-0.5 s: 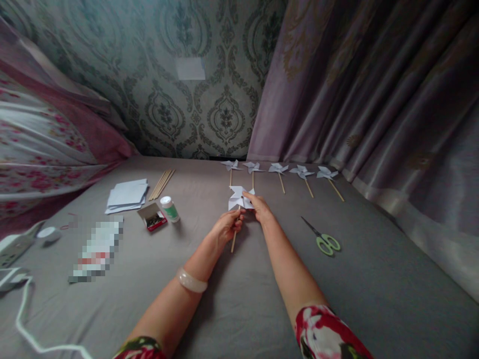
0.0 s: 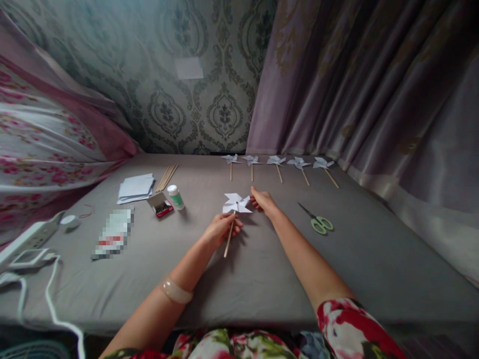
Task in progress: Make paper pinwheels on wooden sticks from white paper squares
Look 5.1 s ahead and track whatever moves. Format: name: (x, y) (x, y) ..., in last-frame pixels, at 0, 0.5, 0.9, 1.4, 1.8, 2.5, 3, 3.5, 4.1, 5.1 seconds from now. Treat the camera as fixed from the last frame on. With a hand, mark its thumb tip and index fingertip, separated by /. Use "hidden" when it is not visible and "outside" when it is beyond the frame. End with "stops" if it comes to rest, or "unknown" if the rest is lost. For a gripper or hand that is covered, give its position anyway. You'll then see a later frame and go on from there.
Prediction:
white paper pinwheel head: (237, 203) (240, 211) (239, 212) (238, 215) (237, 214) (239, 214) (240, 214) (268, 197) (276, 195) (245, 191)
wooden stick: (231, 233) (228, 244) (233, 250) (233, 250) (233, 250) (233, 250) (233, 250) (234, 244) (227, 216) (220, 208)
left hand: (237, 215)/(239, 217) (244, 224)/(240, 230) (231, 224)/(230, 231) (228, 216)/(229, 217) (227, 215)/(226, 214) (229, 210)/(231, 208) (229, 211)/(230, 204) (244, 226)/(239, 225) (238, 211)/(235, 216) (226, 204)/(230, 212)
right hand: (250, 187)/(249, 198) (251, 202)/(250, 208) (250, 206)/(247, 207) (250, 207)/(245, 207) (246, 206)/(244, 204) (242, 217)/(243, 205) (244, 219)/(243, 214) (269, 200)/(269, 196) (275, 197)/(273, 198) (243, 183)/(242, 191)

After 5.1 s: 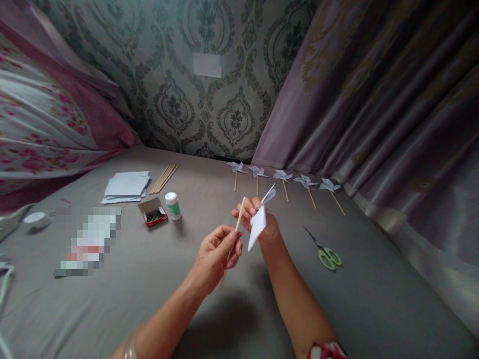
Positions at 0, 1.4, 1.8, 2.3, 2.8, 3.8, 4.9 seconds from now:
white paper pinwheel head: (260, 216) (258, 215) (259, 214) (258, 214) (254, 215) (235, 209) (232, 213)
wooden stick: (234, 240) (236, 242) (236, 243) (236, 243) (233, 240) (221, 253) (222, 254)
left hand: (239, 232)/(240, 239) (242, 234)/(241, 242) (242, 235)/(240, 243) (241, 235)/(240, 242) (238, 233)/(235, 242) (230, 230)/(226, 236) (229, 232)/(227, 235)
right hand: (261, 209)/(255, 214) (254, 209)/(254, 215) (254, 209)/(254, 215) (256, 209)/(253, 215) (255, 207)/(252, 214) (235, 208)/(236, 208) (231, 211)/(233, 213)

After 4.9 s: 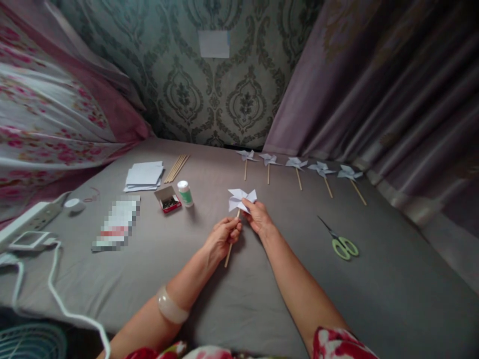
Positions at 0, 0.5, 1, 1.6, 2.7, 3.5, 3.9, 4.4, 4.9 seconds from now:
white paper pinwheel head: (242, 200) (243, 200) (246, 207) (255, 210) (250, 213) stops
wooden stick: (232, 238) (234, 237) (239, 244) (237, 247) (235, 251) stops
left hand: (238, 218)/(237, 221) (240, 220)/(239, 222) (246, 223)/(244, 228) (248, 228)/(247, 234) (243, 213)/(242, 211) (243, 212)/(243, 214) (242, 212)/(243, 213) (243, 212)/(243, 213) (243, 220)/(245, 207)
right hand: (240, 198)/(243, 200) (241, 199)/(242, 200) (245, 197)/(245, 208) (260, 207)/(259, 218) (260, 213)/(254, 206) (259, 213)/(253, 209) (260, 214)/(255, 206) (260, 214)/(253, 211) (262, 219)/(257, 212)

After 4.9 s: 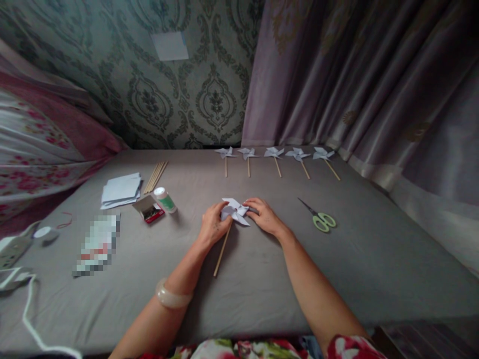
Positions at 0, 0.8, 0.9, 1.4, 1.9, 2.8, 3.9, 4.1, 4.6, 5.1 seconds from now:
white paper pinwheel head: (236, 211) (236, 210) (236, 210) (235, 211) (234, 212) (234, 211) (236, 209) (232, 206) (220, 207) (220, 207)
wooden stick: (223, 248) (223, 248) (223, 248) (223, 248) (223, 248) (223, 248) (225, 238) (224, 237) (232, 208) (244, 218)
left hand: (228, 217)/(229, 204) (237, 219)/(232, 211) (237, 219)/(232, 211) (236, 218)/(232, 211) (237, 220)/(233, 211) (236, 219)/(231, 209) (221, 248)/(220, 251) (223, 248)/(221, 256) (231, 221)/(231, 222) (243, 230)/(244, 231)
right hand: (247, 212)/(241, 207) (243, 209)/(242, 209) (243, 209)/(242, 208) (243, 209)/(240, 201) (241, 209)/(237, 205) (242, 208)/(237, 205) (259, 194)/(252, 192) (259, 194)/(252, 193) (266, 186)/(261, 184) (241, 208)/(244, 208)

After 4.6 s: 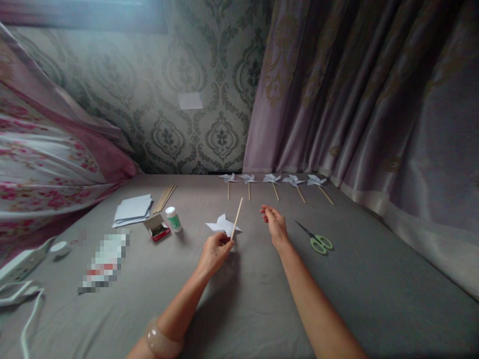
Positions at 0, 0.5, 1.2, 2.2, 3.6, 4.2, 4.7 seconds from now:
white paper pinwheel head: (223, 226) (223, 226) (227, 226) (213, 212) (220, 219) stops
wooden stick: (234, 227) (246, 237) (254, 235) (249, 236) stops
left hand: (234, 240)/(233, 242) (245, 250)/(246, 251) (224, 238)/(230, 223) (208, 215)/(208, 216) (217, 220)/(221, 223) stops
right hand: (266, 208)/(261, 207) (243, 228)/(246, 229) (257, 225)/(261, 226) (237, 210)/(233, 208) (231, 223)/(228, 226) stops

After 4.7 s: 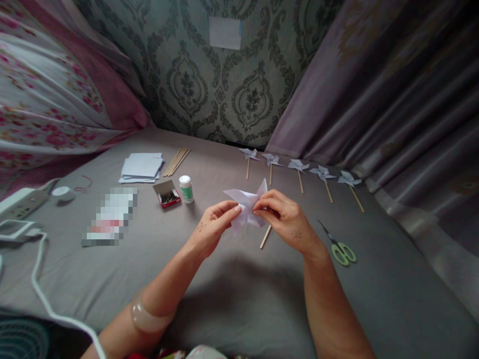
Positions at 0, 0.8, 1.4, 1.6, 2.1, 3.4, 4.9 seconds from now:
left hand: (242, 209)/(247, 207) (251, 223)/(248, 209) (241, 212)/(242, 207) (240, 212)/(242, 207) (241, 210)/(242, 207) (247, 215)/(244, 210) (249, 220)/(245, 214)
right hand: (257, 211)/(252, 214) (253, 211)/(248, 214) (246, 208)/(241, 210) (245, 208)/(242, 210) (244, 210)/(241, 211) (245, 209)/(244, 212) (246, 215)/(246, 215)

